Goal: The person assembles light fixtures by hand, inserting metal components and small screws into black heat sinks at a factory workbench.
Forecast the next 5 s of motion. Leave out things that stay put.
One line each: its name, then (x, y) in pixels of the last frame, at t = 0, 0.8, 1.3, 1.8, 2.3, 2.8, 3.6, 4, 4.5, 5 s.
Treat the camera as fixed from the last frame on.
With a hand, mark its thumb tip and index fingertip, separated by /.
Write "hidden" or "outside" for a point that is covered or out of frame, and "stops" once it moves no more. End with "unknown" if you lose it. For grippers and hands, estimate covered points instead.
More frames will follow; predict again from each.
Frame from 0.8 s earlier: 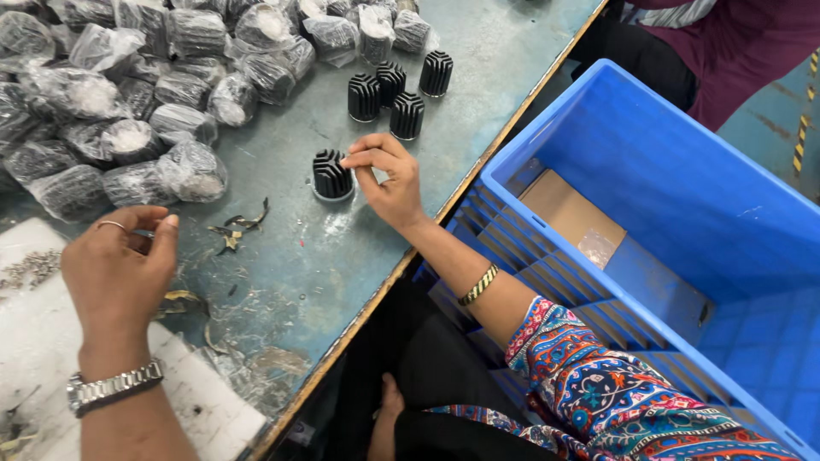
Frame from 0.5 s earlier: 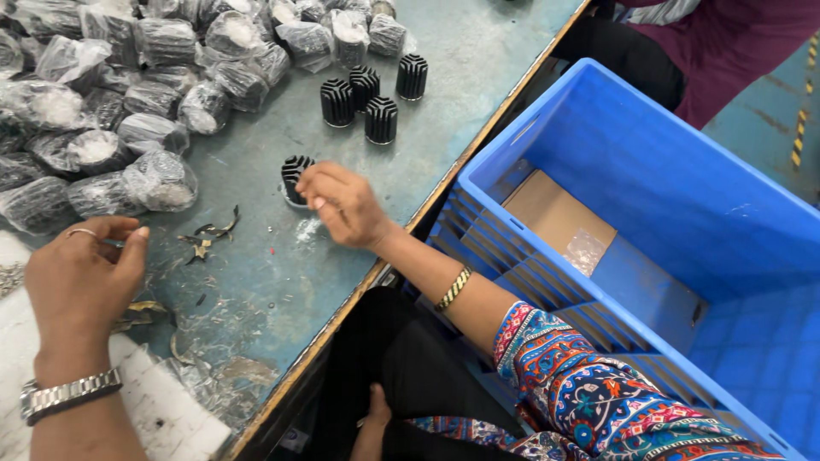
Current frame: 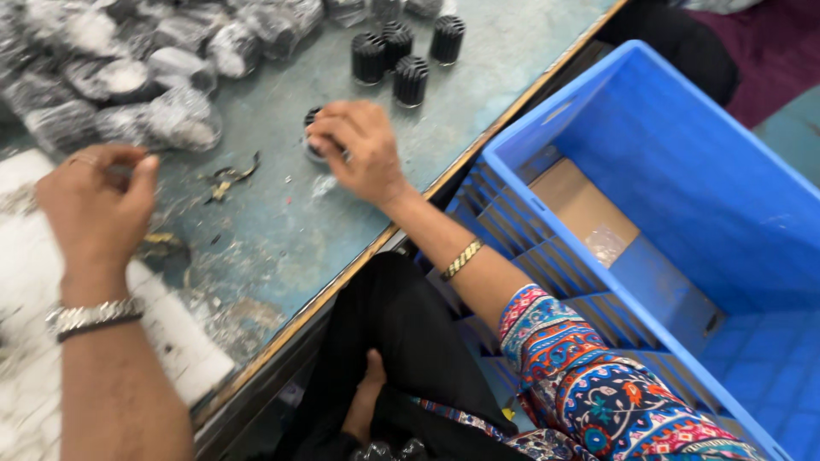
black finned heat sink: (315, 131) (315, 131) (331, 133) (336, 134) (344, 122) (336, 132) (317, 136) (317, 142) (318, 150) (310, 152)
black finned heat sink: hidden outside outside outside outside outside outside (87, 197) (123, 209) (308, 54)
clear plastic wrapper with tape scraps: hidden outside outside outside outside outside outside (200, 182) (235, 176) (268, 169)
left hand: (152, 162)/(144, 162) (186, 178)/(164, 197) (193, 176)/(170, 204) (201, 181)/(186, 201) (198, 182)/(185, 198) outside outside (94, 179)/(49, 154) (108, 182)/(94, 161) (321, 59)/(303, 16)
right hand: (313, 140)/(320, 134) (316, 142)/(326, 93) (320, 149)/(327, 103) (329, 133)/(336, 101) (355, 117)/(348, 87) (351, 121)/(337, 92) (325, 139)/(310, 108) (316, 147)/(318, 113) (321, 151)/(318, 118) (309, 160)/(305, 125)

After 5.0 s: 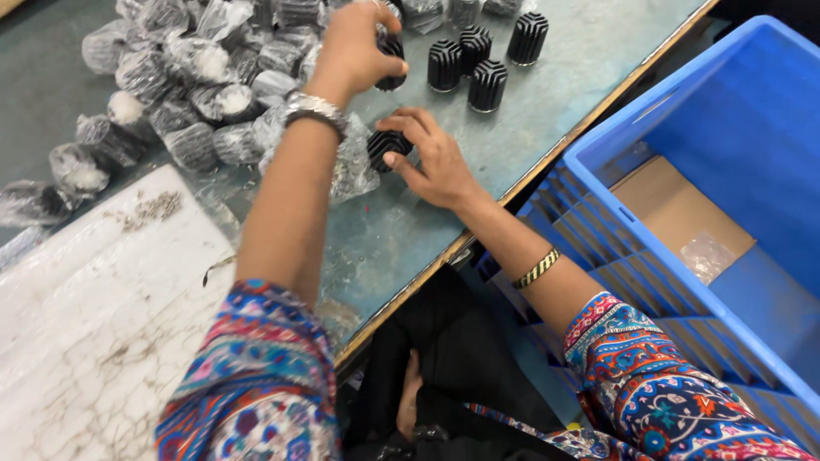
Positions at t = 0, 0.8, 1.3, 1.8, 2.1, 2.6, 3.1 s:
black finned heat sink: (387, 149) (392, 150) (396, 149) (387, 149) (396, 145) (393, 151) (390, 169)
black finned heat sink: (389, 61) (376, 94) stops
clear plastic wrapper with tape scraps: (351, 164) (336, 155) (199, 188) (133, 281) (148, 276) (150, 281) (152, 285)
left hand: (400, 66)/(386, 29) (350, 197)/(345, 172) (179, 226)/(170, 220) (112, 290)/(131, 261) (184, 261)/(179, 262) (177, 253)/(157, 235) (9, 207)/(58, 190)
right hand: (386, 156)/(384, 124) (394, 151)/(394, 123) (402, 145)/(404, 119) (392, 152)/(390, 123) (400, 145)/(402, 117) (402, 147)/(393, 120) (302, 145)/(312, 143)

